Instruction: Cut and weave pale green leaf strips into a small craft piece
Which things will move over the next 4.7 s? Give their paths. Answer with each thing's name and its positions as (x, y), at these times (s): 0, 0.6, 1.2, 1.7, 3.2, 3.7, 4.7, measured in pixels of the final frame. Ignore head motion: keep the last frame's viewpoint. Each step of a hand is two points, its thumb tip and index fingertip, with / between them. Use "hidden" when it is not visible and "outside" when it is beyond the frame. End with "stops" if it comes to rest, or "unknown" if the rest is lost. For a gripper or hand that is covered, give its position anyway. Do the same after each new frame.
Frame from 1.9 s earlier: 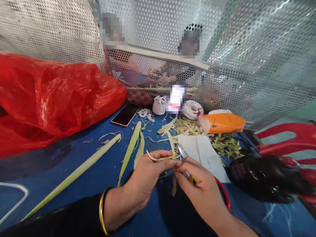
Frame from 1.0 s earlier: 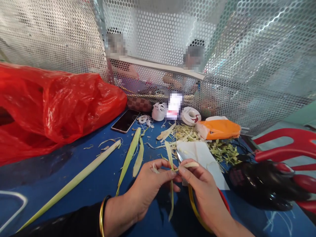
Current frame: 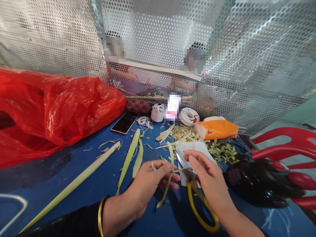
pale green woven leaf strips: (172, 171) (180, 181) (183, 197) (185, 235) outside outside (171, 217)
scissors with red and yellow handles: (190, 175) (195, 175) (199, 182) stops
left hand: (174, 163)/(175, 172) (184, 180)/(179, 185) (196, 194)/(189, 192) outside/(197, 218) outside outside (180, 217)/(176, 208)
right hand: (188, 157)/(184, 156) (181, 167)/(186, 178) (192, 194)/(177, 187) outside/(184, 231) (179, 232)/outside (190, 236)/outside (193, 233)/(182, 231)

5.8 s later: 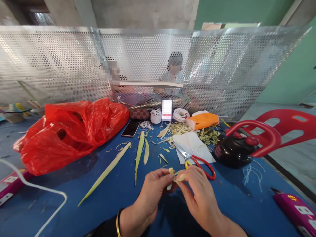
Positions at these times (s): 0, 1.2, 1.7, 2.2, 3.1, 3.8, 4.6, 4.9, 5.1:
pale green woven leaf strips: (173, 175) (176, 174) (174, 175) (178, 177) (177, 176) (177, 178) (180, 190) (183, 197) (184, 195)
left hand: (178, 174)/(177, 177) (180, 178)/(181, 178) (179, 176)/(179, 179) (184, 182)/(186, 182) (183, 179)/(184, 179) (182, 183)/(184, 182) (175, 195)/(182, 203) (177, 205)/(184, 214) (180, 205)/(187, 212)
right hand: (182, 180)/(179, 185) (179, 174)/(182, 179) (178, 179)/(173, 178) (183, 172)/(182, 174) (181, 176)/(182, 185) (179, 177)/(179, 179) (182, 181)/(183, 186) (179, 181)/(181, 186) (181, 174)/(183, 182)

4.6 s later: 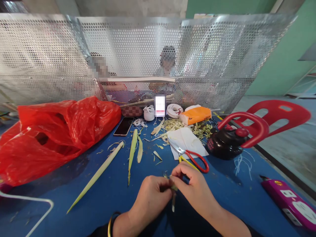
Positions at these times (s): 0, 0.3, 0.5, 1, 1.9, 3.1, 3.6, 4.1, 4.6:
pale green woven leaf strips: (173, 187) (176, 193) (177, 192) (171, 175) (171, 180) (163, 165) (166, 169) stops
left hand: (169, 192)/(175, 199) (171, 202)/(177, 210) (173, 202)/(180, 208) (175, 180)/(176, 179) (178, 180)/(177, 186) (168, 168)/(164, 169) (173, 173)/(165, 173) (171, 173)/(168, 171) (170, 171)/(168, 167)
right hand: (175, 177)/(175, 182) (173, 178)/(174, 183) (174, 171)/(176, 178) (175, 162)/(174, 164) (171, 172)/(174, 178) (168, 178)/(172, 189) (163, 182)/(164, 188) (165, 189)/(170, 196) (165, 199)/(168, 203)

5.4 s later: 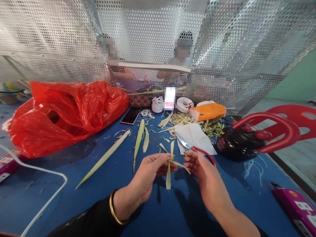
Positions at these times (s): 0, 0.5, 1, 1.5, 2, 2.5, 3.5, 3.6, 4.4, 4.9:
pale green woven leaf strips: (171, 160) (179, 173) (180, 172) (170, 173) (169, 175) (173, 170) (177, 173) (177, 175) (177, 176) (174, 168)
left hand: (171, 154)/(174, 158) (185, 175)/(183, 177) (185, 176)/(183, 174) (179, 180)/(184, 180) (173, 184)/(177, 187) (172, 183)/(182, 175) (182, 179)/(186, 179) (183, 181)/(185, 183) (186, 181)/(185, 188) (175, 159)/(180, 169)
right hand: (197, 154)/(186, 154) (179, 164)/(177, 170) (181, 162)/(179, 168) (176, 173)/(175, 177) (176, 175)/(173, 180) (175, 174)/(176, 174) (178, 168)/(180, 176) (177, 169)/(180, 177) (176, 169)/(179, 177) (187, 157)/(180, 162)

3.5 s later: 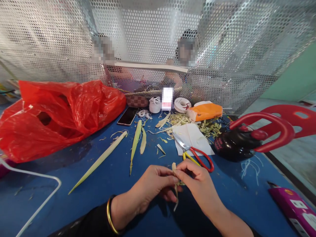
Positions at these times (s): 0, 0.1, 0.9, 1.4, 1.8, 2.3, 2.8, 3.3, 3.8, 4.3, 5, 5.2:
pale green woven leaf strips: (175, 175) (175, 177) (174, 178) (171, 170) (175, 174) (172, 168) (171, 169) (169, 171) (167, 163) (167, 163) (175, 170) (175, 173)
left hand: (180, 181)/(184, 181) (181, 183)/(183, 185) (184, 183)/(183, 191) (173, 160)/(178, 171) (178, 175)/(179, 178) (173, 167)/(173, 165) (174, 173)/(175, 170) (174, 174)/(173, 170) (171, 165)/(169, 161) (169, 162)/(168, 160) (177, 167)/(178, 171) (180, 175)/(180, 176)
right hand: (175, 170)/(178, 178) (175, 171)/(178, 179) (174, 171)/(177, 180) (184, 158)/(178, 163) (176, 165)/(180, 173) (173, 179)/(163, 175) (170, 186)/(162, 184) (167, 186)/(160, 189) (176, 174)/(175, 173) (175, 178)/(174, 186) (178, 163)/(177, 169) (177, 166)/(181, 175)

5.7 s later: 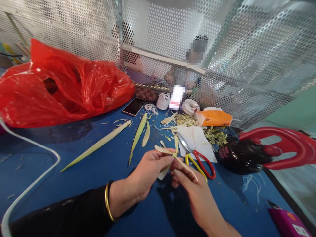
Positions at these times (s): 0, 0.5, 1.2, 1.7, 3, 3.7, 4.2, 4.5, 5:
pale green woven leaf strips: (175, 155) (177, 162) (175, 161) (174, 166) (179, 170) (175, 164) (178, 169) (180, 174) (178, 170)
left hand: (180, 156)/(179, 155) (178, 166)/(179, 162) (177, 164)/(178, 159) (177, 164)/(178, 164) (180, 160)/(183, 172) (177, 161)/(175, 169) (182, 165)/(178, 175) (182, 175)/(181, 177) (177, 158)/(183, 172)
right hand: (173, 169)/(170, 164) (170, 173)/(166, 164) (178, 168)/(176, 174) (193, 169)/(187, 177) (196, 157)/(192, 154) (178, 170)/(181, 183) (182, 163)/(183, 170) (184, 164)/(186, 175) (190, 159)/(185, 165)

